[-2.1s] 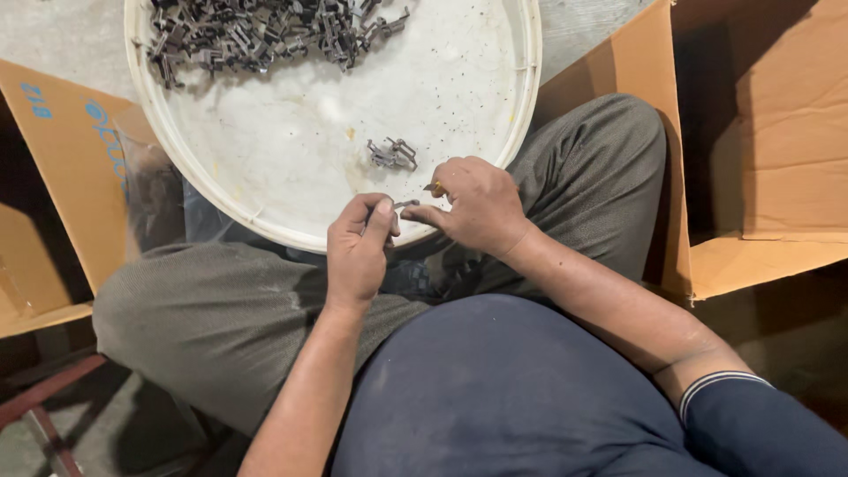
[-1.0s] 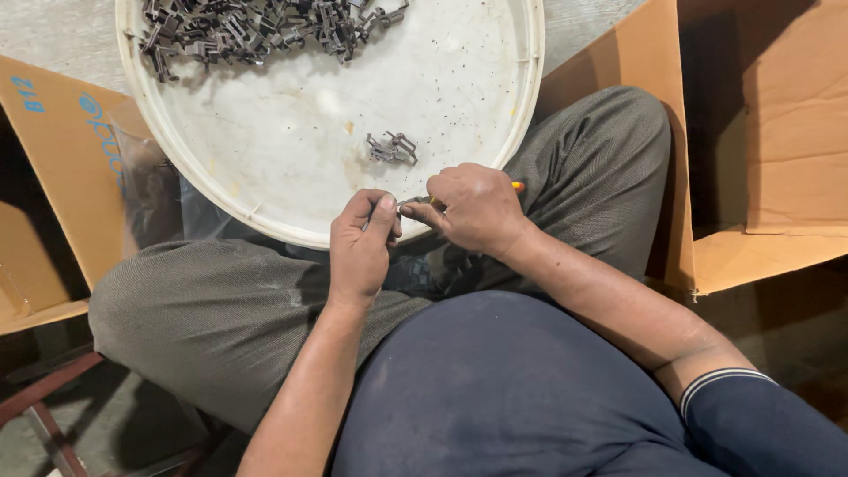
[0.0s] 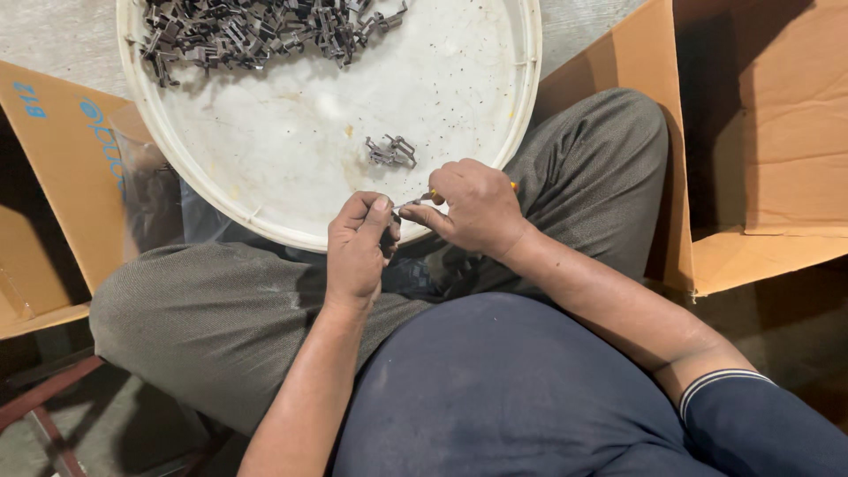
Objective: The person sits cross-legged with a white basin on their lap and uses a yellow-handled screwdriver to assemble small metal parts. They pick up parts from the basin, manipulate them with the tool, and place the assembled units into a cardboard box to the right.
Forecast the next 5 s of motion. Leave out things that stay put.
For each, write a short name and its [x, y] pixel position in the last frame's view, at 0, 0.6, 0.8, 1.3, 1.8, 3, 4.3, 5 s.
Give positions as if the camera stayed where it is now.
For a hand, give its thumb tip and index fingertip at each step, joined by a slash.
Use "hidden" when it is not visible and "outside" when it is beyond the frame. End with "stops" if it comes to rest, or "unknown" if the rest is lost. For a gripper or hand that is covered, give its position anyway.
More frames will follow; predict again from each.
yellow-handled tool: [464, 192] [443, 189] [440, 184] [430, 187] [425, 208] [426, 210] hidden hidden
small dark gray clip: [398, 212] [402, 205] [406, 201] [413, 222] [397, 222] [395, 224] [386, 218] [389, 218]
handful of dark gray clips: [388, 240] [389, 237] [396, 240] [376, 221] [363, 218] [360, 218] hidden hidden
left hand: [382, 200]/[391, 208] [378, 196]/[389, 207] [392, 200]/[403, 211] [401, 198]/[408, 201] [385, 193]/[389, 202] [383, 194]/[388, 202] [373, 189]/[379, 198] [378, 191]/[385, 202]
right hand: [405, 211]/[445, 199] [416, 208]/[428, 197] [417, 200]/[416, 196] [412, 202]/[412, 205] [403, 252]/[426, 210] [406, 245]/[419, 216] [410, 220]/[394, 203] [409, 217]/[399, 208]

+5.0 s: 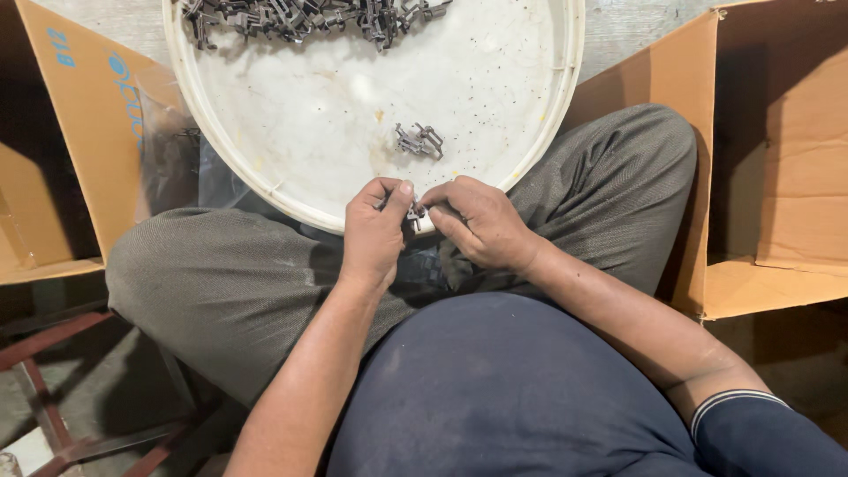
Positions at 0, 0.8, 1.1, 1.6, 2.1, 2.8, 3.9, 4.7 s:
yellow-handled tool: hidden [456, 210] [458, 211] [462, 214] [466, 217] [481, 196] [515, 205] hidden
small dark gray clip: [415, 211] [431, 224] [435, 226] [434, 227] [428, 216] [439, 197] [450, 200] hidden
handful of dark gray clips: hidden hidden hidden hidden [409, 234] [414, 221] [417, 222] [374, 217]
left hand: [407, 183]/[412, 195] [409, 191]/[419, 198] [418, 196]/[426, 206] [419, 196]/[427, 207] [410, 188]/[419, 194] [438, 214]/[446, 194] [440, 219]/[451, 201] [353, 169]/[360, 156]
right hand: [436, 212]/[426, 202] [426, 260]/[452, 214] [426, 267]/[460, 221] [426, 262]/[464, 229] [433, 245]/[441, 207] [438, 214]/[474, 195] [445, 215]/[485, 208] [415, 164]/[417, 129]

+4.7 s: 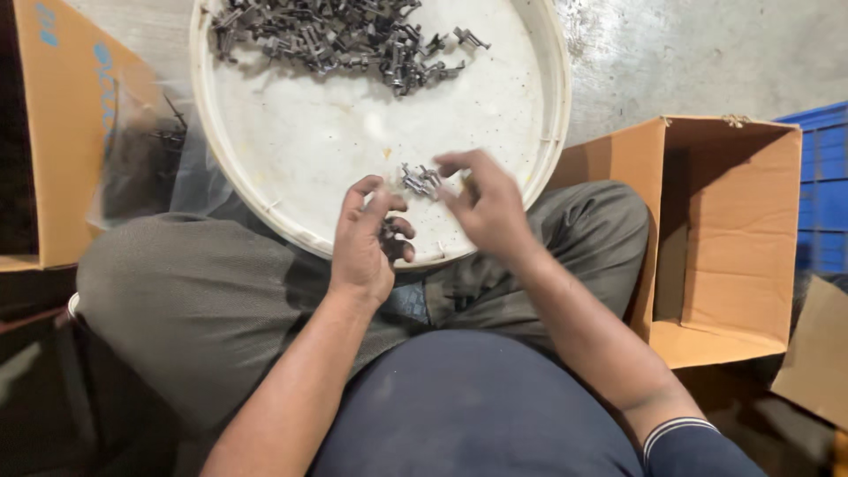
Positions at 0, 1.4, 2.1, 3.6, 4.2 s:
yellow-handled tool: hidden hidden [494, 241] [478, 229] hidden
small dark gray clip: [429, 179] [429, 242] [432, 254] [432, 237] [420, 245]
handful of dark gray clips: [390, 238] [424, 256] hidden [423, 252] [419, 255]
left hand: [381, 191]/[382, 181] [443, 223]/[441, 240] [446, 232]/[441, 252] [436, 213]/[442, 216] [435, 213]/[438, 221]
right hand: [436, 194]/[440, 165] [441, 253]/[465, 240] [437, 266]/[466, 252] [452, 243]/[457, 230] [440, 271]/[451, 230]

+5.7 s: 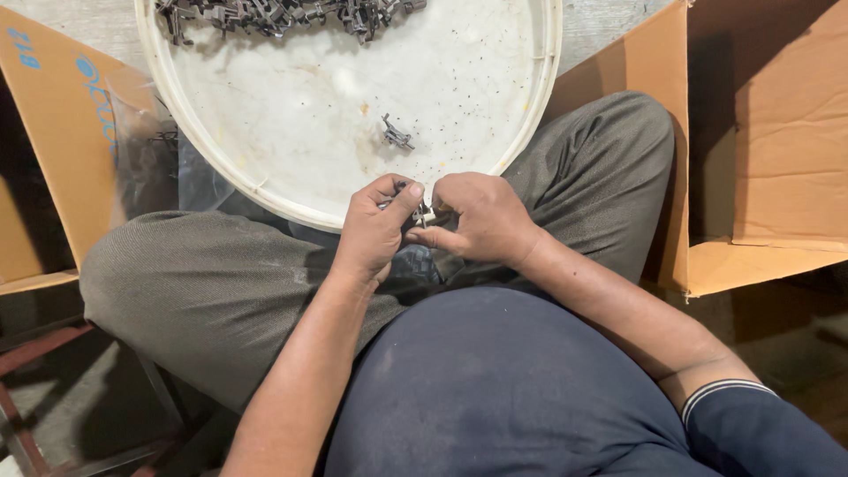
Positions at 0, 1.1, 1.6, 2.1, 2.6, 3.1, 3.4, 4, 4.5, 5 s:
yellow-handled tool: hidden [450, 207] [448, 191] [449, 201] [449, 211] [449, 222] [466, 200] [465, 192] [463, 181] [455, 182]
small dark gray clip: [420, 213] [416, 216] [420, 218] [426, 221] [429, 223] [426, 223] [430, 213] [421, 200] [422, 191] [418, 213]
left hand: [417, 186]/[423, 196] [417, 185]/[419, 197] [416, 190]/[423, 195] [413, 194]/[420, 202] [418, 199]/[421, 206] [415, 195]/[419, 202] [421, 203]/[425, 197] [431, 210]/[436, 207] [417, 195]/[422, 190] [409, 199]/[409, 218]
right hand: [414, 237]/[450, 212] [425, 233]/[442, 212] [432, 200]/[432, 205] [421, 257]/[450, 215] [419, 258]/[457, 222] [426, 253]/[448, 223] [436, 226]/[438, 200] [430, 210]/[426, 180] [434, 190]/[436, 183] [456, 187]/[437, 176]

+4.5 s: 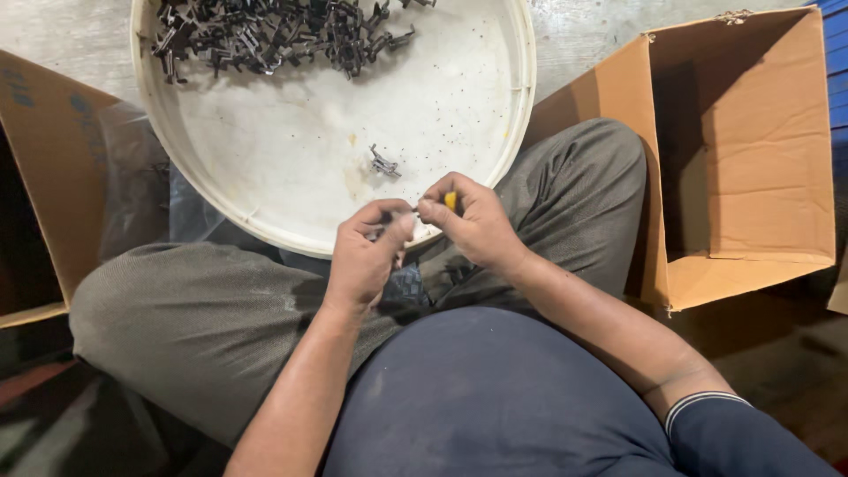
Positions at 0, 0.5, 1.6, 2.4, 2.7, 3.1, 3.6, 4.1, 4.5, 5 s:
yellow-handled tool: [450, 200] [443, 201] [437, 237] [451, 217] [449, 218] [444, 221] [461, 230] [480, 240] [483, 240] [486, 233]
small dark gray clip: [412, 211] [409, 232] [409, 237] [426, 231] [424, 231] [420, 231] [415, 231] [428, 241] stops
left hand: [407, 214]/[412, 209] [400, 218]/[400, 237] [399, 224]/[395, 237] [415, 228]/[417, 238] [420, 234]/[415, 237] [376, 201]/[396, 212] [405, 236]/[407, 220] [415, 249]/[417, 232] [416, 244]/[416, 229] [412, 236]/[412, 240]
right hand: [424, 209]/[425, 202] [444, 206]/[425, 196] [440, 246]/[442, 232] [442, 241]/[435, 227] [433, 233]/[437, 231] [418, 237]/[427, 212] [449, 239]/[432, 225] [426, 258]/[457, 250] [426, 252]/[461, 248] [428, 245]/[464, 236]

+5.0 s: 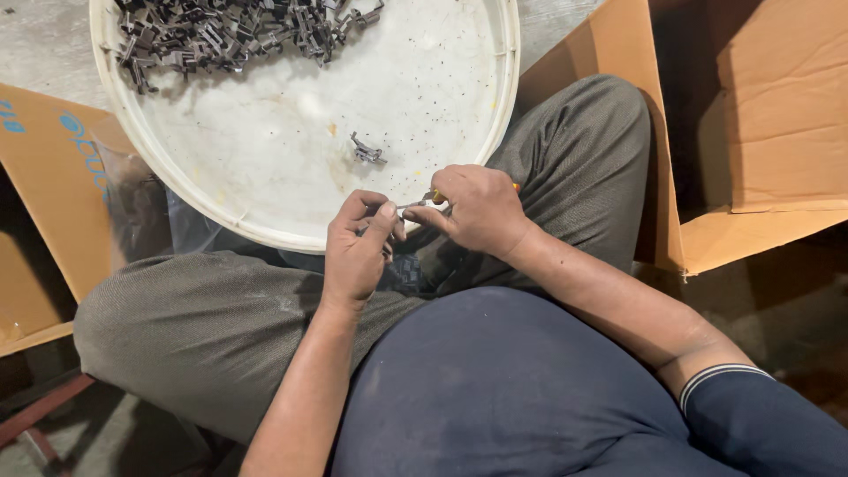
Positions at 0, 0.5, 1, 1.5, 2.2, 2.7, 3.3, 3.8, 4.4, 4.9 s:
yellow-handled tool: [466, 192] [465, 193] [465, 198] [467, 197] [466, 195] [442, 196] [464, 200] [464, 205] [462, 206] [434, 184]
small dark gray clip: [407, 207] [408, 209] [405, 211] [405, 212] [403, 213] [401, 208] [406, 224] [405, 227] [404, 220] [384, 191]
handful of dark gray clips: hidden hidden hidden [388, 250] [386, 251] [384, 247] hidden hidden hidden [358, 236]
left hand: [390, 206]/[393, 209] [396, 207]/[397, 212] [397, 206]/[397, 210] [393, 206]/[394, 209] [391, 207]/[392, 209] [382, 200]/[394, 201] [390, 202]/[394, 229] [394, 203]/[396, 230] [387, 201]/[393, 229] [319, 190]/[352, 188]
right hand: [409, 212]/[445, 199] [409, 214]/[447, 201] [409, 213]/[449, 208] [409, 215]/[449, 205] [408, 214]/[449, 204] [418, 211]/[425, 202] [417, 228]/[441, 208] [420, 228]/[440, 212] [415, 225]/[436, 217] [404, 201]/[411, 195]

